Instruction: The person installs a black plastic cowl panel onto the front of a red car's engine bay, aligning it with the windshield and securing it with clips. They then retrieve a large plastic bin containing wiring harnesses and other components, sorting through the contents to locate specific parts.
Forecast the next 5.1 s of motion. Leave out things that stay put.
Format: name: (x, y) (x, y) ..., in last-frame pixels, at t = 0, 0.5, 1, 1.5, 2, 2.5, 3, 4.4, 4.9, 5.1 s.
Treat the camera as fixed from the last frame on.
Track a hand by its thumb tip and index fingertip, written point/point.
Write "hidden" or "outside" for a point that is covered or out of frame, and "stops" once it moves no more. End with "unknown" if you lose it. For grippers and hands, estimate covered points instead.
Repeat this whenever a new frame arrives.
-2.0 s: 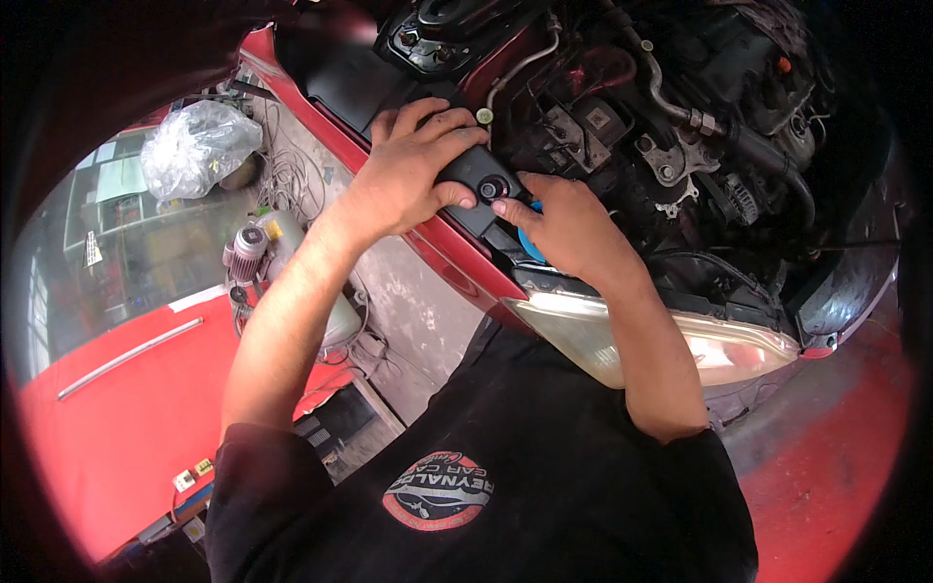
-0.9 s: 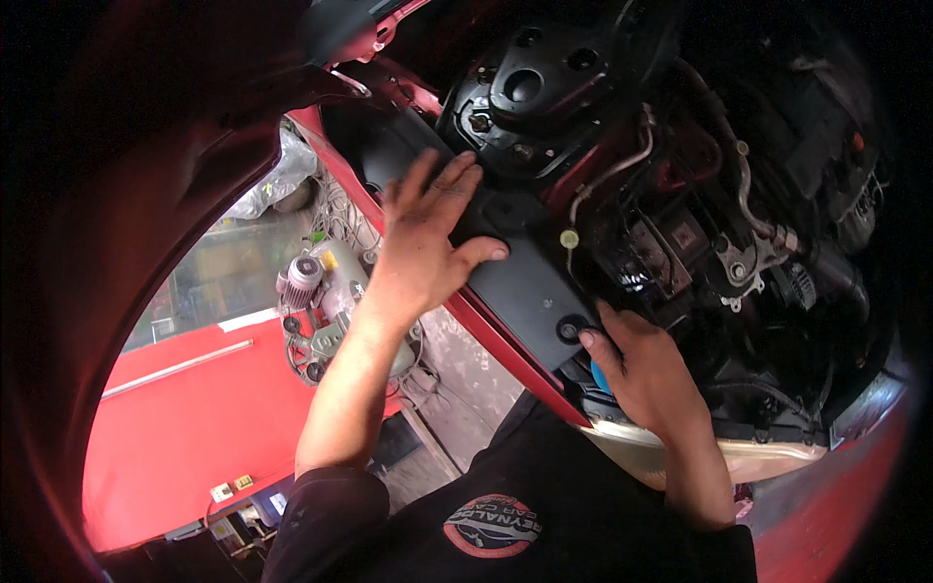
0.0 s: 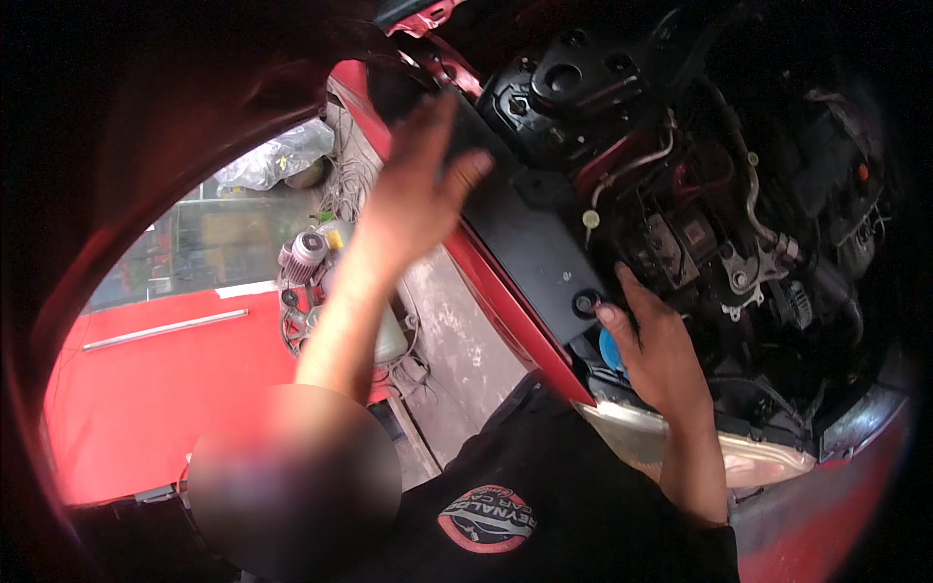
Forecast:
black plastic cowl side panel: (497, 216) (498, 212) (491, 204) (469, 199) (465, 185) (495, 226) (488, 208) (507, 199) (515, 213) (521, 213)
left hand: (487, 167)/(451, 93) (471, 142)/(439, 115) (393, 137)/(380, 125) (362, 113)/(337, 85) (357, 82)/(356, 77) (499, 165)/(469, 106) (565, 210)/(526, 133) (505, 218)/(553, 131) (543, 207)/(562, 125) (548, 198)/(559, 121)
right hand: (605, 313)/(623, 273) (596, 309)/(607, 275) (579, 304)/(597, 275) (551, 300)/(577, 276) (554, 292)/(579, 275) (559, 323)/(586, 262) (578, 309)/(604, 245) (577, 327)/(597, 267) (588, 269)/(606, 241) (599, 257)/(604, 234)

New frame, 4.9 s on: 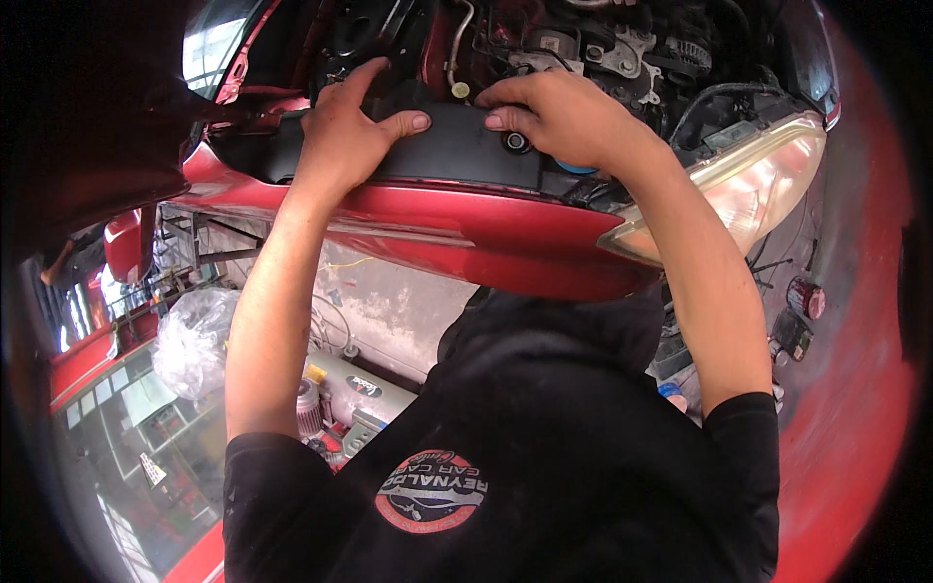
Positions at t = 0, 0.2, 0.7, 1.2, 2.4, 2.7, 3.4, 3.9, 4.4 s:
black plastic cowl side panel: (399, 149) (409, 142) (403, 150) (428, 137) (421, 127) (442, 128) (376, 142) (352, 133) (347, 140)
left hand: (420, 129)/(383, 62) (417, 118)/(378, 62) (415, 111)/(378, 67) (425, 145)/(411, 57) (417, 173)/(393, 146) (443, 179)/(413, 157) (342, 179)/(305, 167) (300, 164)/(279, 163) (297, 195)/(280, 174)
right hand: (491, 128)/(488, 104) (492, 113)/(481, 100) (444, 129)/(489, 121) (437, 105)/(481, 117) (460, 140)/(464, 109) (490, 167)/(485, 130) (438, 174)/(446, 121) (416, 171)/(392, 141) (426, 207)/(418, 177)

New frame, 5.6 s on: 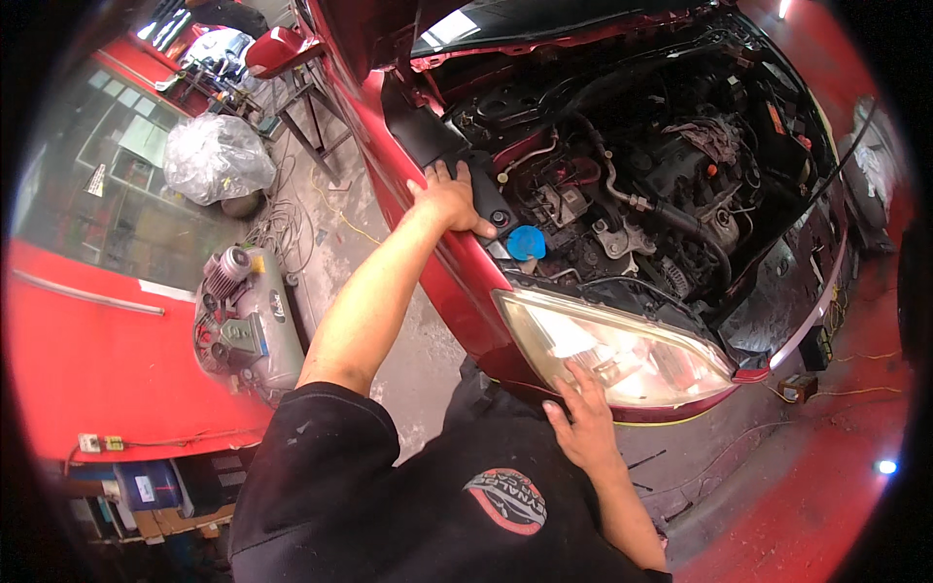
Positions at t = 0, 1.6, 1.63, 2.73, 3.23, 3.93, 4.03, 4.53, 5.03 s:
black plastic cowl side panel: (443, 160) (455, 165) (455, 162) (474, 169) (474, 169) hidden hidden hidden hidden
left hand: (487, 235)/(458, 161) (489, 229)/(473, 150) (489, 228)/(470, 154) (765, 399)/(780, 386) (807, 426)/(813, 415) (814, 362)/(811, 355) (822, 352)/(819, 345) (850, 289)/(840, 256) (844, 210)/(830, 179)
right hand: (548, 406)/(557, 379) (602, 439)/(613, 428) (608, 437)/(619, 426) (658, 524)/(659, 520) (702, 534)/(693, 533) (765, 487)/(755, 490) (777, 474)/(767, 477) (829, 405)/(824, 410) (860, 251)/(856, 250)

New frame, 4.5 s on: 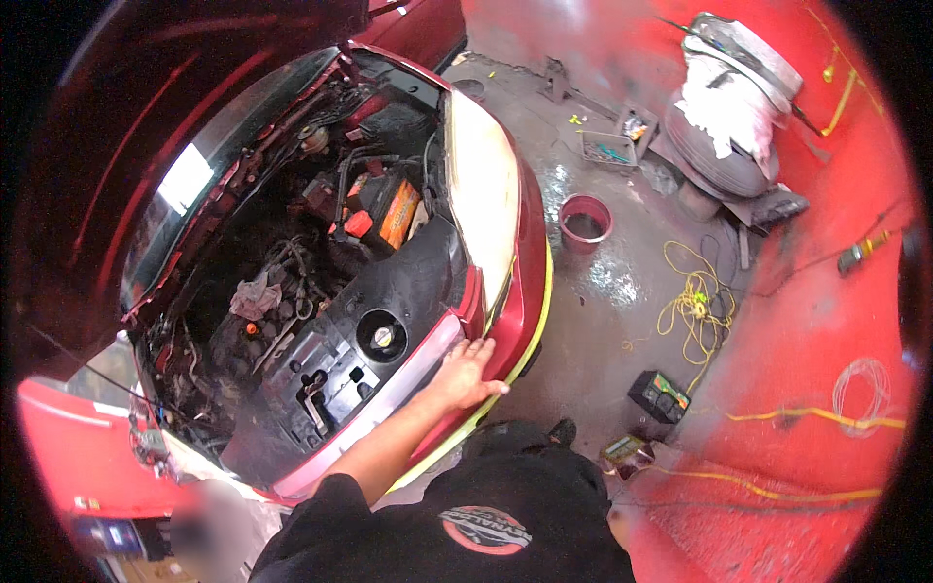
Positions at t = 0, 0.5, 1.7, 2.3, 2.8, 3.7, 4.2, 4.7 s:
left hand: (506, 392)/(490, 342) (469, 272)/(432, 238) (419, 112)/(396, 85) (384, 88)/(367, 66) (380, 93)/(369, 89) (429, 110)/(393, 106) (436, 200)/(417, 216) (435, 195)/(418, 208)
right hand: (606, 505)/(608, 508) (618, 285)/(620, 283) (471, 155)/(456, 140) (455, 136)/(441, 127) (460, 138)/(446, 129) (457, 132)/(444, 121) (433, 98)/(414, 114) (422, 86)/(399, 98)

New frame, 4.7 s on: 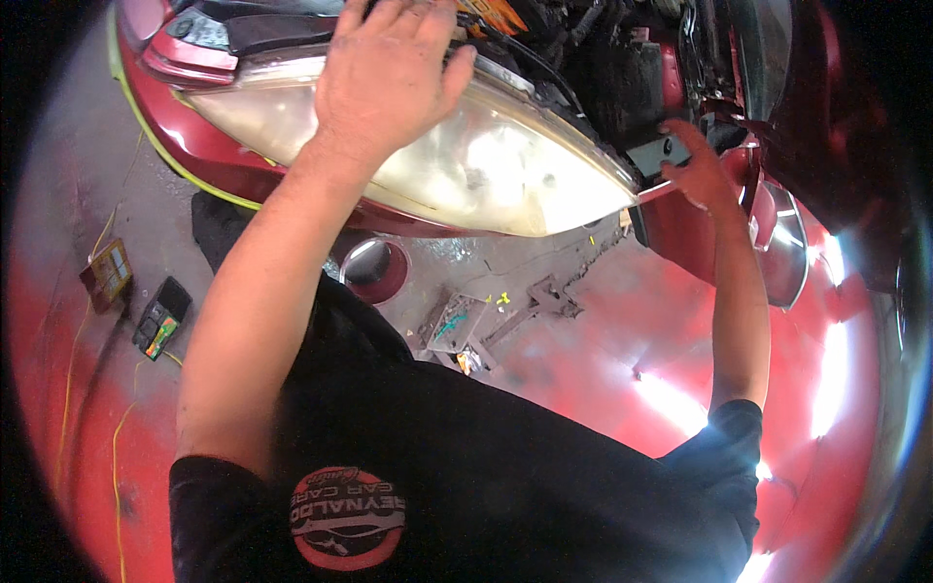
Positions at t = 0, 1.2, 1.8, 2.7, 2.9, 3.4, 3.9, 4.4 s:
left hand: (465, 48)/(453, 2) (418, 62)/(426, 30) (461, 80)/(452, 49) unknown
right hand: (664, 169)/(666, 129) (659, 154)/(683, 142) (663, 131)/(668, 125) unknown

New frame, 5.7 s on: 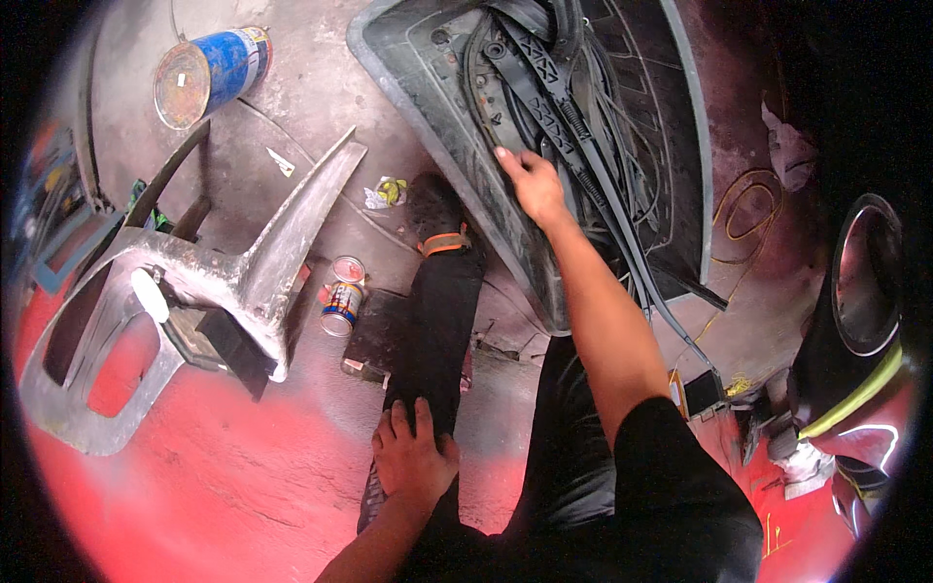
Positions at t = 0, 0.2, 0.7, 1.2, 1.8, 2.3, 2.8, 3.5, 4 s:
bundle of black rubber seals and cables: (601, 138) (600, 137) (595, 121) (607, 156) (603, 141) (608, 148) stops
black wiper arm: (590, 153) (587, 166) (607, 132) (626, 181) (608, 161) (601, 144) stops
black wiper arm: (574, 163) (566, 157) (582, 149) (604, 180) (592, 152) (591, 169) stops
small black ribbed plastic cover: hidden (574, 281) (574, 281) (584, 278) (591, 268) (583, 295) (568, 294) (564, 266) (564, 266)
small black plastic clip: hidden hidden hidden hidden hidden hidden (545, 208) (575, 249) (532, 238)
left hand: (443, 440)/(417, 399) (443, 440)/(416, 399) (445, 441)/(419, 396) (579, 306)/(552, 264) (608, 285)/(572, 260) (618, 338)/(609, 306) (609, 350)/(600, 333) (576, 259)/(564, 239) (529, 243)/(527, 226)
right hand: (506, 153)/(518, 164) (601, 186)/(585, 210) (614, 129)/(620, 153) (597, 166)/(632, 143) (576, 173)/(627, 132) (567, 223)/(567, 219) (548, 222)/(546, 218) (575, 235)/(578, 263) (473, 83)/(495, 72)

